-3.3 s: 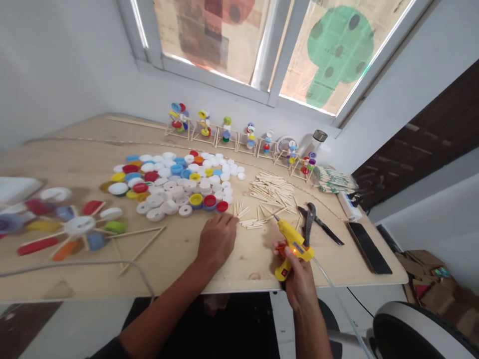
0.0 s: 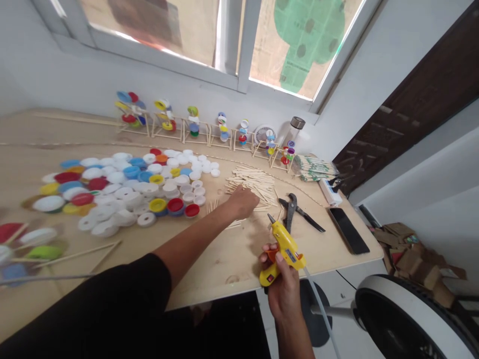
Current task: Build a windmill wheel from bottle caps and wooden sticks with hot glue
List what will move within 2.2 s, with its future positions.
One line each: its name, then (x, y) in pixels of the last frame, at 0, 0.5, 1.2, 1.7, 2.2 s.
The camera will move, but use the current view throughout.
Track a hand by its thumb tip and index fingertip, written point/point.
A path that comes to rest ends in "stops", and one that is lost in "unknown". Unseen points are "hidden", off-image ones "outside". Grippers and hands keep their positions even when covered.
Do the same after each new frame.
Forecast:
yellow hot glue gun: (285, 244) (289, 247) (301, 225) (296, 221) (299, 221)
thin wooden stick: hidden hidden (239, 206) (234, 233) (241, 235)
left hand: (255, 214)/(257, 204) (261, 216)/(263, 205) (233, 213)/(234, 216) (230, 236)/(233, 237) (229, 238)/(234, 241)
right hand: (277, 252)/(274, 248) (282, 256)/(279, 250) (301, 233)/(300, 228) (304, 227)/(298, 223) (303, 232)/(299, 223)

